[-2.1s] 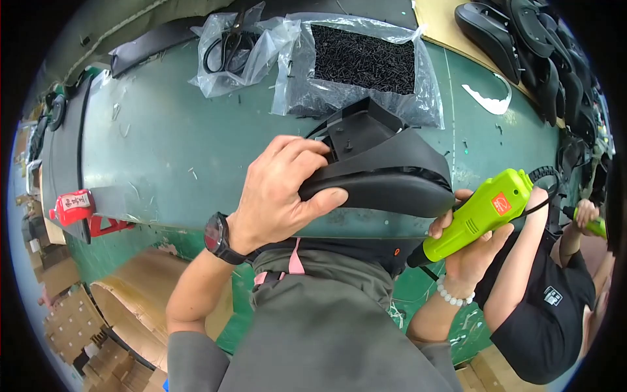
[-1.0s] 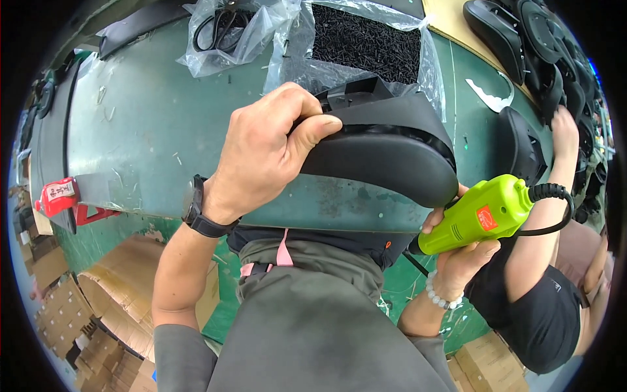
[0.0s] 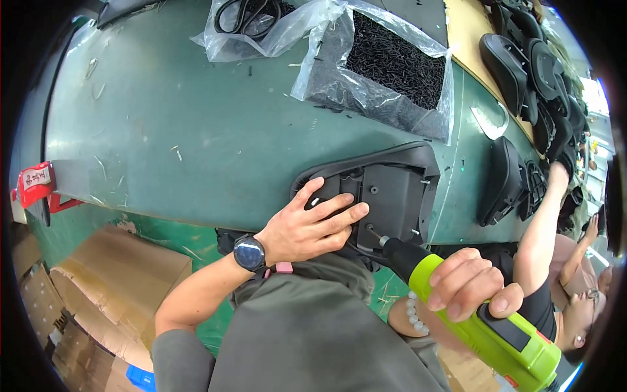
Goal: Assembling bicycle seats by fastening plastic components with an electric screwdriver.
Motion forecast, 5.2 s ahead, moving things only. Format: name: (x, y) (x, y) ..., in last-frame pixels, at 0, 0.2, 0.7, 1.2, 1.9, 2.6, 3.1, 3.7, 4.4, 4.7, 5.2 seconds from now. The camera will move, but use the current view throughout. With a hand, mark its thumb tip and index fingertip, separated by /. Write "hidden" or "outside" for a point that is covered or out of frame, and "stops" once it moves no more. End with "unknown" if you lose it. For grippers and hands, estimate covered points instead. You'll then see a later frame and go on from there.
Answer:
green electric screwdriver: (475, 314) (474, 313) (462, 315) (457, 323) (521, 255) (499, 218) (500, 221) (495, 241) (503, 251) (488, 227) (502, 251)
left hand: (340, 228)/(336, 230) (342, 229)/(338, 231) (340, 228)/(339, 230) (343, 257)/(337, 227) (320, 221)/(312, 146) (343, 213)/(322, 162) (347, 188)/(344, 156) (365, 206)/(349, 161) (372, 185)/(367, 166) (363, 193)/(370, 159) (337, 190)/(345, 165)
right hand: (484, 318)/(493, 310) (486, 329)/(495, 312) (450, 330)/(466, 318) (461, 335)/(469, 326) (584, 269)/(594, 244) (571, 235)/(567, 197) (574, 243)/(559, 205) (562, 303)/(545, 246) (559, 265)/(546, 274) (558, 261)/(549, 256) (568, 262)/(554, 274)

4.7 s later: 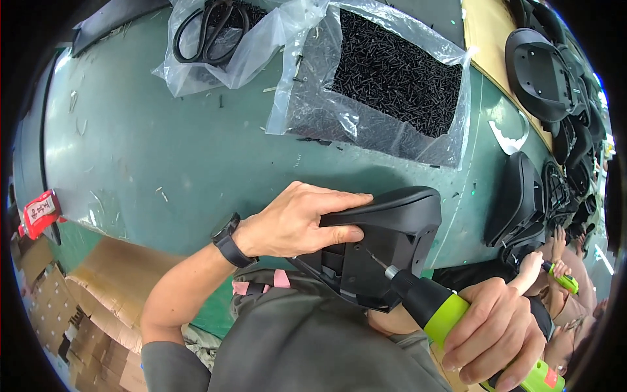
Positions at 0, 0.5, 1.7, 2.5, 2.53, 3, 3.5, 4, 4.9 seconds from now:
green electric screwdriver: (465, 328) (479, 341) (480, 352) (488, 356) (490, 355) (468, 336) (466, 330) (449, 349) (460, 367)
black bicycle seat: (370, 245) (366, 249) (422, 314) (376, 248) (368, 249) (366, 230) (364, 230) (364, 229) (357, 233)
left hand: (353, 238)/(365, 196) (324, 234)/(332, 211) (463, 243)/(447, 228) (371, 216)/(355, 198) (352, 213)/(341, 196) (336, 236)/(328, 176) (337, 236)/(326, 178) (340, 235)/(326, 177) (340, 231)/(324, 176)
right hand: (519, 383)/(504, 389) (535, 376)/(515, 385) (522, 349)/(511, 357) (526, 354)/(516, 364) (529, 352)/(520, 363) (496, 373)/(518, 359) (510, 365)/(511, 347) (470, 372)/(478, 351) (474, 384)/(429, 321)

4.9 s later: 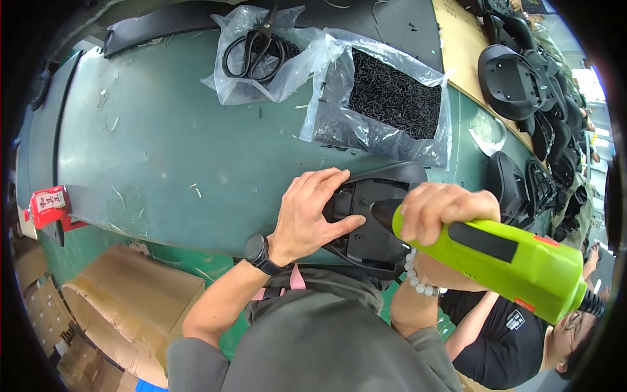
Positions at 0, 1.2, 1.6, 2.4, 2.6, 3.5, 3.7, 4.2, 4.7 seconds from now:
green electric screwdriver: (480, 250) (508, 306) (496, 323) (475, 308) (473, 300) (501, 347) (513, 322) (459, 231) (435, 201)
black bicycle seat: (372, 218) (379, 221) (378, 220) (370, 216) (370, 217) (369, 217) (365, 212) (121, 176) (91, 145)
left hand: (359, 217)/(345, 171) (382, 185)/(382, 180) (374, 245)/(381, 222) (333, 249)/(365, 210) (338, 248)/(364, 213) (338, 238)/(352, 220) (326, 257)/(329, 221) (144, 227)/(128, 217) (111, 182)/(84, 186)
right hand: (499, 271)/(446, 214) (499, 379)/(544, 284) (494, 356)/(525, 302) (458, 324)/(491, 281) (477, 317)/(491, 273) (528, 357)/(515, 364) (538, 320)/(530, 327) (497, 225)/(458, 208) (481, 189)/(429, 171)

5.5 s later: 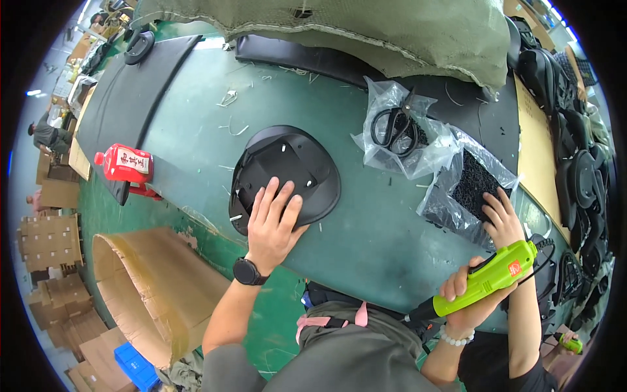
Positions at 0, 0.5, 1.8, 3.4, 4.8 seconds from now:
green electric screwdriver: (482, 282) (496, 329) (505, 311) (510, 390) (524, 357)
black bicycle seat: (284, 179) (347, 240) (193, 127) hidden hidden
left hand: (307, 221)/(296, 195) (352, 286)/(362, 284) (166, 125)/(166, 134) (465, 309)/(469, 306) (574, 167)/(562, 157)
right hand: (517, 283)/(475, 261) (501, 349)/(499, 321) (536, 316)/(501, 297) (497, 387)/(519, 370) (517, 376)/(526, 342)

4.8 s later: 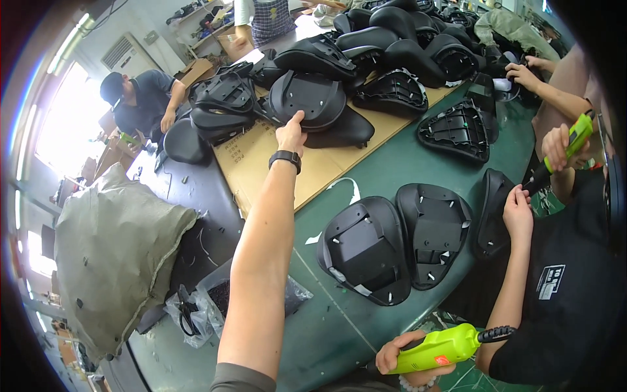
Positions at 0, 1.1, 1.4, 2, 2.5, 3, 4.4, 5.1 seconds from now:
green electric screwdriver: (431, 351) outside outside (250, 385) (261, 377) outside outside outside
black bicycle seat: (308, 100) (226, 380) (226, 380) (248, 371) (245, 371) (241, 377) stops
small black screws: hidden hidden hidden hidden hidden hidden (217, 308) (255, 377)
left hand: (302, 111)/(298, 120) (251, 307)/(250, 297) (230, 297)/(224, 295) (291, 372)/(282, 369) (289, 370)/(281, 371) (281, 364)/(272, 353) (214, 307)/(221, 308) (236, 364)/(243, 366)
right hand: (453, 369)/(401, 343) outside outside (253, 390)/(239, 366) (248, 379)/(243, 356) outside/(249, 386) outside/(262, 383) outside

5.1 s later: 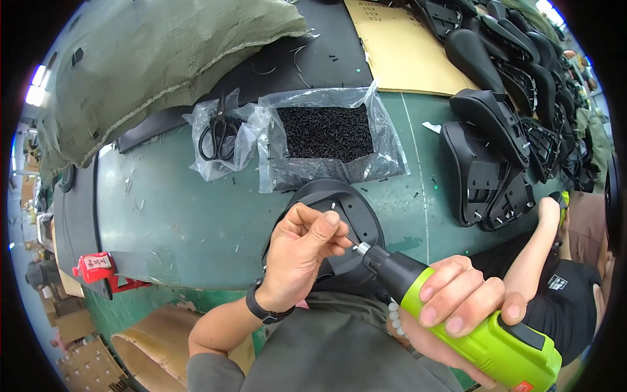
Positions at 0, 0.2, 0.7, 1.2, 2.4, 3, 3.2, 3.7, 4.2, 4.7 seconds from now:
green electric screwdriver: (460, 318) (461, 316) (477, 295) (452, 261) (370, 325) (327, 312) (324, 309) (325, 305) (280, 313) (280, 319)
black bicycle seat: (328, 233) (328, 233) (325, 235) (324, 238) (318, 252) stops
small black screws: (347, 243) (347, 236) hidden hidden (313, 261) hidden hidden hidden hidden hidden
left hand: (327, 213)/(325, 222) (333, 217)/(333, 218) (352, 255)/(353, 253) (349, 262)/(351, 257) (298, 250)/(313, 260) (301, 271)/(311, 259) (310, 273)/(315, 268) (312, 277)/(314, 270) (313, 279)/(313, 270) (306, 277)/(307, 262)
right hand: outside/(519, 306) (480, 391)/(510, 301) (481, 347)/(483, 257) (424, 281)/(424, 228) outside/(406, 316) outside/(294, 267) (355, 391)/(287, 265) (367, 387)/(283, 265) (274, 315)/(260, 268) (298, 357)/(261, 283)

